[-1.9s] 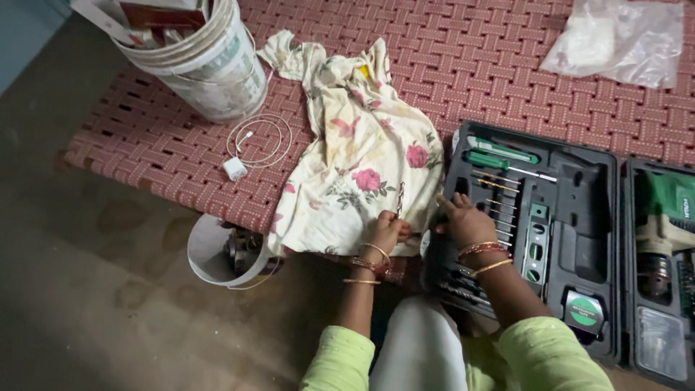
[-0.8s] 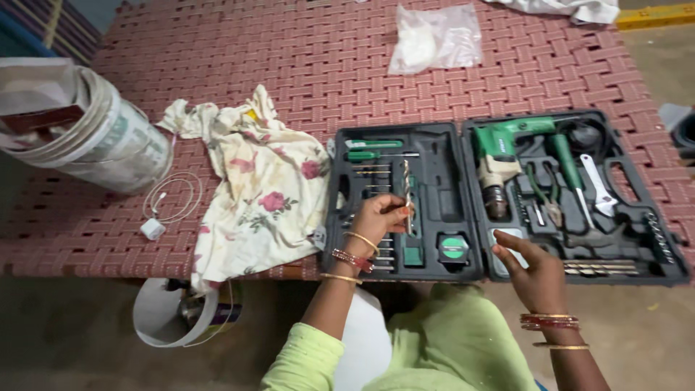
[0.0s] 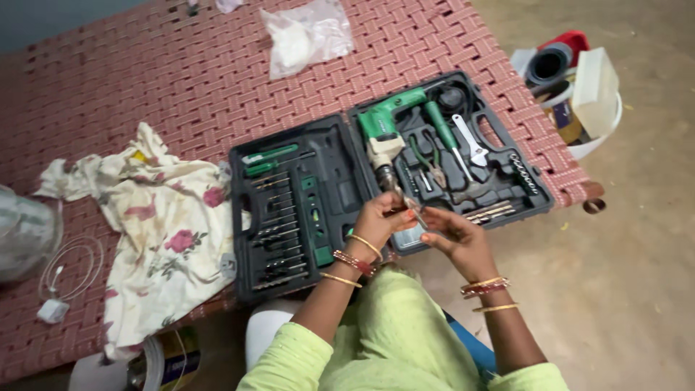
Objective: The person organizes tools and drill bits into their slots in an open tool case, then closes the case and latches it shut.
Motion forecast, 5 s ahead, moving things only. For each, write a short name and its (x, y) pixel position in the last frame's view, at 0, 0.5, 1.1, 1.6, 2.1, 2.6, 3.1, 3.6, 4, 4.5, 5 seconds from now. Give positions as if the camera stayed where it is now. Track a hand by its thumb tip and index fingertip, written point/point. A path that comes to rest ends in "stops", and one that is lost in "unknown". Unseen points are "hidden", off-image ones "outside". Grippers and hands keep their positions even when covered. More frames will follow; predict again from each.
large silver drill bit: (410, 206) (425, 202) (479, 206) (489, 203) (488, 203) (485, 205) (486, 204) (486, 204) (488, 205) stops
left hand: (410, 212)/(411, 206) (411, 202)/(409, 186) (463, 214)/(462, 204) (475, 217)/(472, 209) (474, 213)/(471, 207) (473, 216)/(473, 208) (469, 212)/(470, 209) (468, 199)/(464, 203) (476, 205)/(472, 197) (500, 240)/(491, 199) (500, 250)/(491, 204)
right hand: (425, 238)/(427, 211) (461, 210)/(457, 204) (512, 198)/(519, 185) (532, 201)/(541, 185) (530, 200)/(539, 183) (530, 199)/(537, 182) (530, 198)/(538, 183) (531, 200)/(538, 182) (531, 200)/(537, 183) (531, 200)/(539, 184) (527, 205)/(534, 190)

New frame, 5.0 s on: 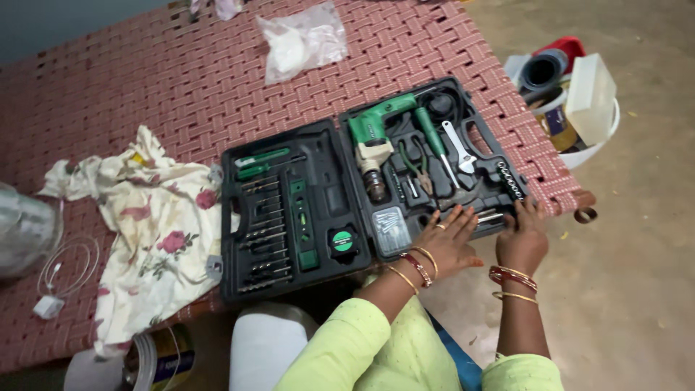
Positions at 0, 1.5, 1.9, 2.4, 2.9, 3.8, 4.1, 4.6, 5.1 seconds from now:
left hand: (480, 264)/(473, 216) (385, 257)/(379, 215) (386, 255)/(378, 215) (384, 256)/(377, 219) (332, 266)/(324, 223) (327, 293)/(322, 245) (316, 291)/(307, 244) (262, 296)/(251, 255) (255, 295)/(248, 256)
right hand: (509, 218)/(517, 203) (400, 226)/(395, 210) (391, 233)/(386, 215) (386, 238)/(384, 217) (382, 242)/(367, 216) (360, 261)/(342, 244) (355, 256)/(329, 240) (322, 259)/(296, 249) (306, 263)/(277, 251)

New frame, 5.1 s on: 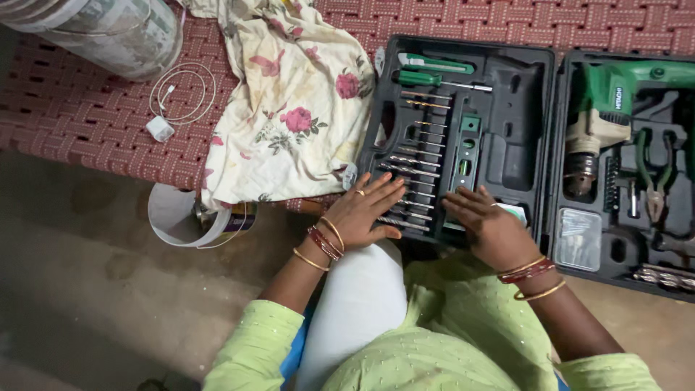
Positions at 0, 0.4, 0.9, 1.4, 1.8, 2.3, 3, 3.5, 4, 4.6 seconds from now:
left hand: (399, 235)/(401, 187) (394, 239)/(395, 193) (408, 227)/(398, 187) (433, 203)/(426, 154) (442, 179)/(433, 144) (451, 157)/(443, 117) (458, 150)/(444, 115) (462, 151)/(446, 110) (460, 144)/(447, 106) (457, 147)/(447, 108)
right hand: (469, 226)/(443, 199) (444, 233)/(423, 199) (450, 225)/(423, 198) (463, 190)/(443, 161) (462, 188)/(441, 163) (465, 191)/(443, 166) (496, 104)/(478, 75) (476, 86)/(467, 79) (487, 86)/(465, 61) (468, 84)/(458, 62)

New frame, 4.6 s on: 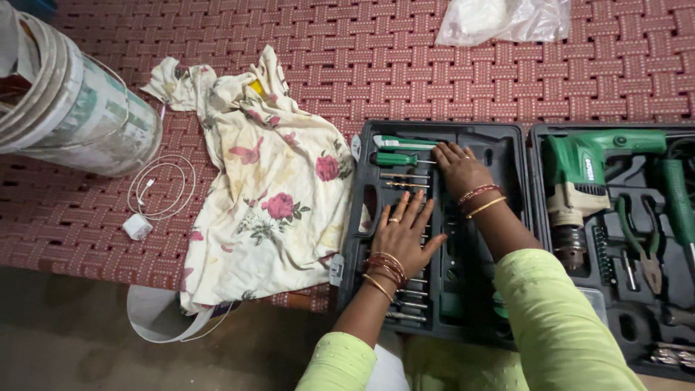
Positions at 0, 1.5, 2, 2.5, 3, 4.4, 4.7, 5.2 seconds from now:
left hand: (443, 237)/(430, 199) (427, 235)/(414, 197) (407, 230)/(392, 196) (442, 232)/(430, 194) (578, 273)/(589, 204) (612, 220)/(620, 160) (623, 223)/(618, 163) (625, 227)/(645, 158)
right hand: (448, 168)/(436, 147) (582, 311)/(613, 274) (514, 307)/(530, 264) (510, 304)/(526, 262) (592, 305)/(639, 266) (609, 308)/(638, 270) (613, 307)/(645, 267) (636, 302)/outside

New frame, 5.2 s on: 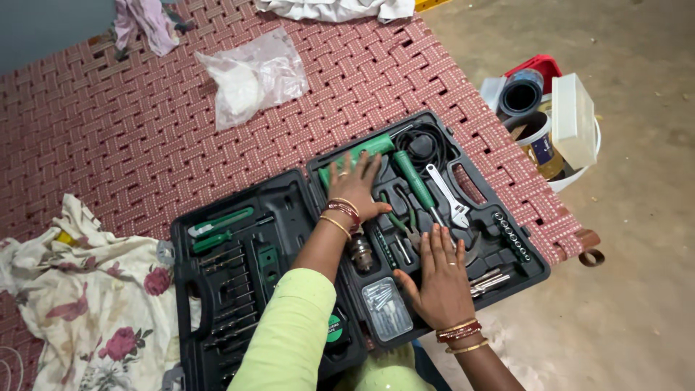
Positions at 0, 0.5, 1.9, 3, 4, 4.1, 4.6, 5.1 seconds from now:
left hand: (391, 211)/(377, 157) (426, 220)/(408, 162) (427, 222)/(419, 172) (423, 223)/(393, 168) (423, 221)/(397, 174) (424, 219)/(396, 174) (418, 214)/(392, 170) (418, 219)/(407, 154)
right hand: (397, 272)/(429, 231) (406, 259)/(447, 231) (418, 160)/(406, 145) (422, 179)/(407, 139) (422, 178)/(406, 143) (420, 175)/(405, 145) (413, 177)/(401, 144) (435, 153)/(424, 132)

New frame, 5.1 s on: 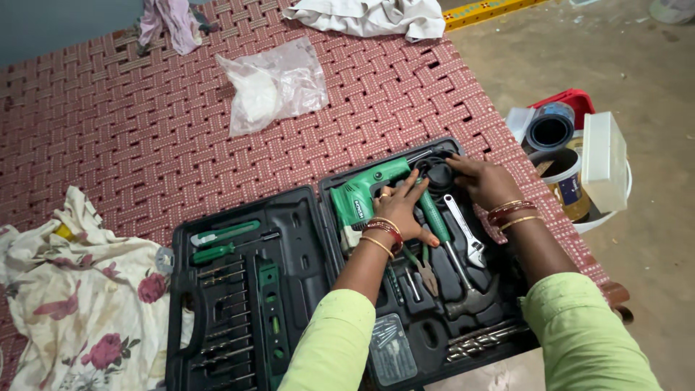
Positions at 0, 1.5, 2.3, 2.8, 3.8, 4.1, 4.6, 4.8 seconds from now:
left hand: (433, 250)/(428, 180) (438, 249)/(428, 190) (438, 251)/(425, 193) (439, 247)/(427, 191) (497, 310)/(487, 250) (532, 328)/(530, 252) (546, 360)/(527, 271) (535, 368)/(519, 287)
right hand: (458, 182)/(448, 159) (473, 312)/(457, 270) (477, 317)/(452, 268) (478, 310)/(460, 270) (569, 320)/(573, 299) (555, 298)/(557, 294) (546, 307)/(558, 307) (543, 306)/(555, 298)

